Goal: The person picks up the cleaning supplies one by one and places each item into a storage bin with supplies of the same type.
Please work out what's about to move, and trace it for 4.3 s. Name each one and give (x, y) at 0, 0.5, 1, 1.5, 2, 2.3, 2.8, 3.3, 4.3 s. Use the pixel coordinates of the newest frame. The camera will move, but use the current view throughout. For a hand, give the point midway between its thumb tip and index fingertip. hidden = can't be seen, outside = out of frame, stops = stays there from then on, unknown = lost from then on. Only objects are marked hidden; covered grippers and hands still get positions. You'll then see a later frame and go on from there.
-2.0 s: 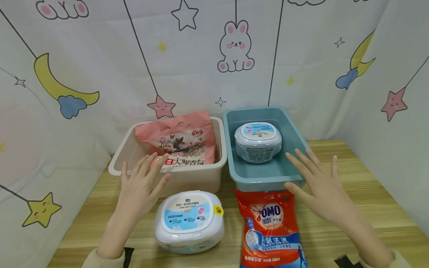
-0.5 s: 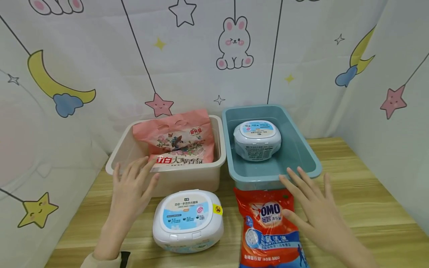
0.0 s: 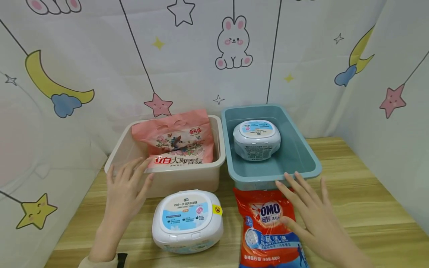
left hand: (150, 166) (149, 167) (145, 169) (143, 170) stops
right hand: (273, 199) (270, 207) (272, 211) (273, 215) (273, 217) (273, 216) (273, 218) (273, 219) (267, 230)

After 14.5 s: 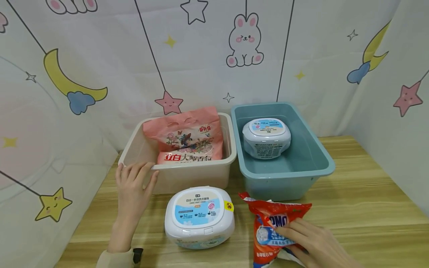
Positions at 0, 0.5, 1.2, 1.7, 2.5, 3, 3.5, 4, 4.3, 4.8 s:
red OMO detergent bag: (278, 232) (278, 230) (278, 228) (279, 226) (278, 224) (278, 223) (277, 221) (276, 218) (276, 216) (275, 213)
right hand: (272, 238) (273, 239) (274, 236) (274, 235) (278, 233) (278, 233) (278, 232) (278, 229) (278, 227) (278, 224)

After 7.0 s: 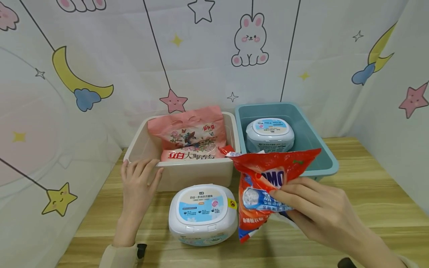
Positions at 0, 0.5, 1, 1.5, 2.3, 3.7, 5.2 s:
red OMO detergent bag: (269, 190) (266, 186) (261, 179) (258, 170) (253, 158) (235, 134) (212, 116)
right hand: (274, 202) (271, 198) (266, 190) (261, 181) (255, 170) (236, 142) (208, 123)

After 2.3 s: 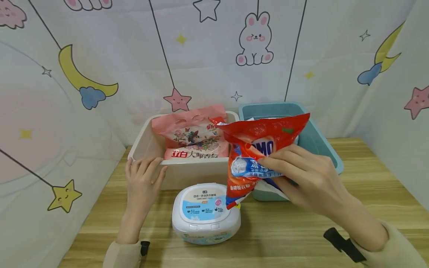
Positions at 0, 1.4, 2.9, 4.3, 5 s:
red OMO detergent bag: (258, 158) (240, 133) (217, 115) (206, 123) (205, 125)
right hand: (260, 170) (241, 141) (212, 122) (196, 123) (198, 125)

